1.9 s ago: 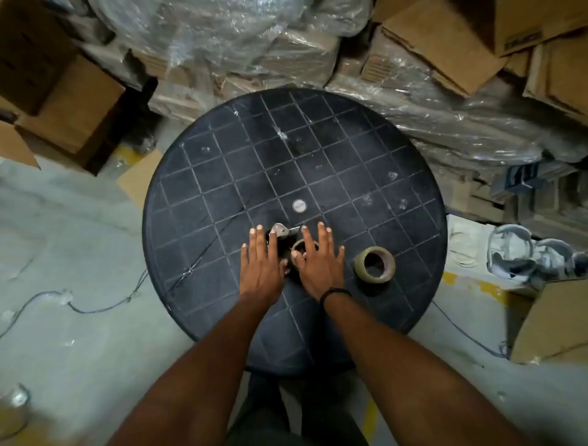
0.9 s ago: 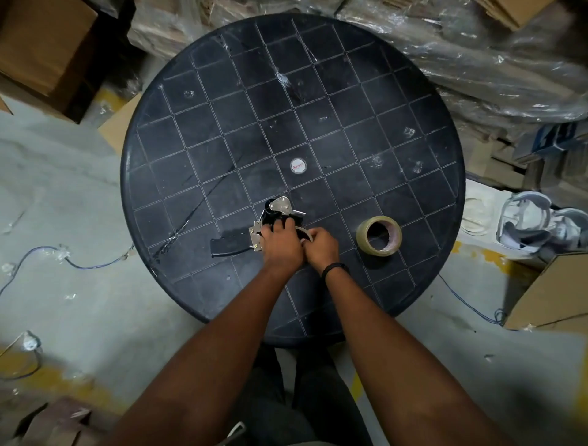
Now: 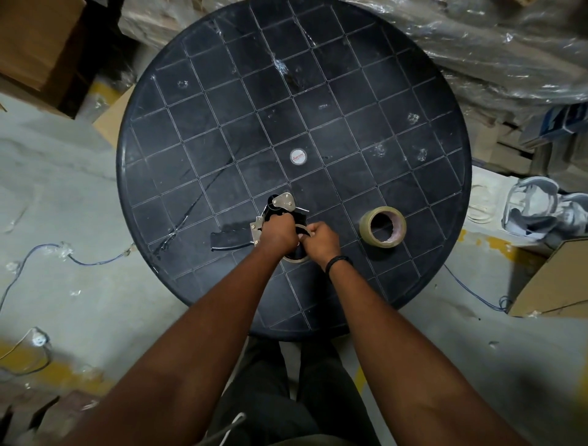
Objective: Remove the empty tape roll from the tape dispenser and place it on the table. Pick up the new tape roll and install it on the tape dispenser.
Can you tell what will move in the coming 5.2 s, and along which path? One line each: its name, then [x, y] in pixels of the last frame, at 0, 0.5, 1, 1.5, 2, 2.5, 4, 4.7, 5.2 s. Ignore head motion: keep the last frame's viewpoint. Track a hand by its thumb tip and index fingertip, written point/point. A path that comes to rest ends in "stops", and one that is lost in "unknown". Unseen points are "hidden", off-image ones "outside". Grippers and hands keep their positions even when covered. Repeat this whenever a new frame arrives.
empty brown tape roll: [297, 243] [298, 243] [297, 243] [300, 232] [339, 179] [337, 178] stops
full yellowish clear tape roll: [382, 227] [382, 227] [382, 227] [382, 227] [382, 227] [382, 227] [382, 227] [361, 233] [334, 241]
left hand: [298, 237]/[288, 230] [287, 233]/[287, 224] [284, 233]/[286, 222] [286, 225]/[287, 209] [318, 213]/[303, 172] [302, 218]/[293, 180] [275, 220]/[270, 222] [332, 228]/[340, 234] [306, 248]/[309, 247]
right hand: [298, 236]/[304, 234] [307, 239]/[306, 232] [306, 242]/[312, 235] [309, 226]/[313, 220] [338, 185]/[346, 191] [337, 181]/[355, 168] [382, 218]/[408, 198] [373, 240]/[375, 234] [349, 247]/[352, 228]

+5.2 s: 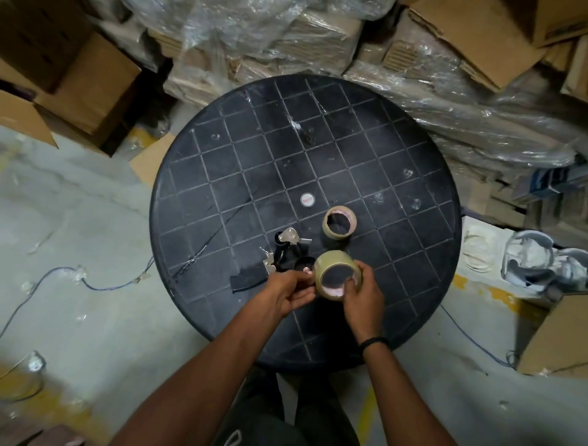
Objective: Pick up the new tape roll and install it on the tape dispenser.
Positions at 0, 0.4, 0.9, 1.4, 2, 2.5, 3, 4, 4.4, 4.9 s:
full yellowish clear tape roll: [336, 275] [317, 284] [302, 270] [301, 270] [303, 271] [303, 271] [301, 266] [305, 272] [305, 272] [315, 245]
left hand: [311, 278]/[313, 278] [277, 283]/[279, 282] [263, 270]/[260, 270] [265, 257]/[261, 258] [260, 237]/[254, 236] [276, 227]/[275, 226] [291, 227]/[284, 227] [290, 225]/[282, 224] [286, 240]/[288, 229] [295, 231]/[277, 225]
right hand: [349, 279]/[352, 263] [336, 280]/[329, 261] [314, 260]/[308, 249] [282, 278]/[308, 246] [281, 287]/[300, 250] [286, 292]/[295, 250] [272, 265]/[302, 239] [270, 244]/[290, 226] [265, 292]/[267, 293] [255, 272]/[258, 274]

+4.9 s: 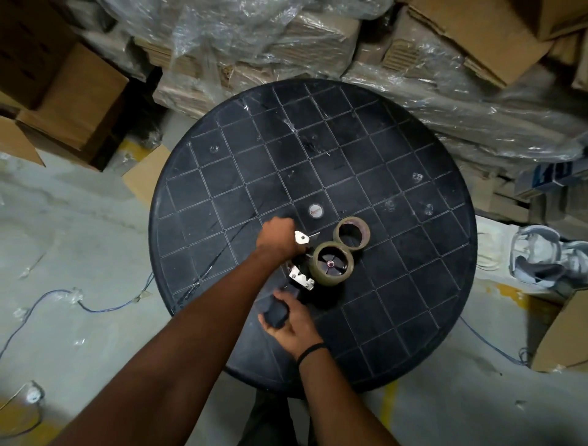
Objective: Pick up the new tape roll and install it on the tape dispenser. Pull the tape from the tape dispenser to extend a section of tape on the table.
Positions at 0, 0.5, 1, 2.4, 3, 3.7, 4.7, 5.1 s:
black handheld tape dispenser: [300, 270] [301, 249] [304, 266] [317, 287] [337, 339] [350, 367] [364, 402] [376, 429]
full yellowish clear tape roll: [331, 263] [303, 218] [296, 243] [305, 263] [328, 318] [342, 351] [358, 387] [373, 414]
left hand: [307, 248]/[288, 243] [285, 243]/[284, 240] [280, 275]/[272, 244] [290, 294]/[276, 251] [288, 305]/[289, 268] [327, 350]/[312, 308] [333, 396]/[335, 354] [341, 398]/[333, 356]
right hand: [268, 296]/[272, 297] [299, 278]/[301, 282] [302, 291]/[306, 302] [311, 313]/[317, 319] [334, 371]/[341, 382] [355, 408]/[360, 411] outside outside

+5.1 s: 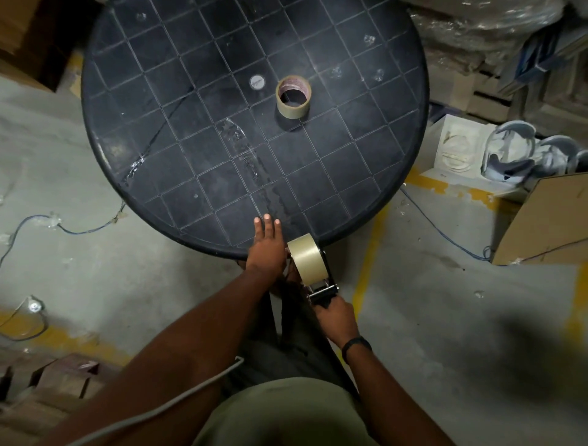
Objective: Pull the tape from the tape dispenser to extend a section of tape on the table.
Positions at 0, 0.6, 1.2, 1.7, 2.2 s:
black handheld tape dispenser: [318, 281] [315, 285] [322, 294] [336, 252] [274, 145]
full yellowish clear tape roll: [308, 259] [304, 276] [316, 272] [324, 227] [243, 134]
left hand: [282, 254]/[275, 219] [280, 244]/[274, 219] [285, 248]/[277, 219] [285, 237]/[274, 226] [234, 163]/[228, 151]
right hand: [315, 306]/[319, 315] [314, 309]/[315, 308] [324, 318]/[326, 323] [331, 279]/[336, 283] [264, 180]/[283, 177]

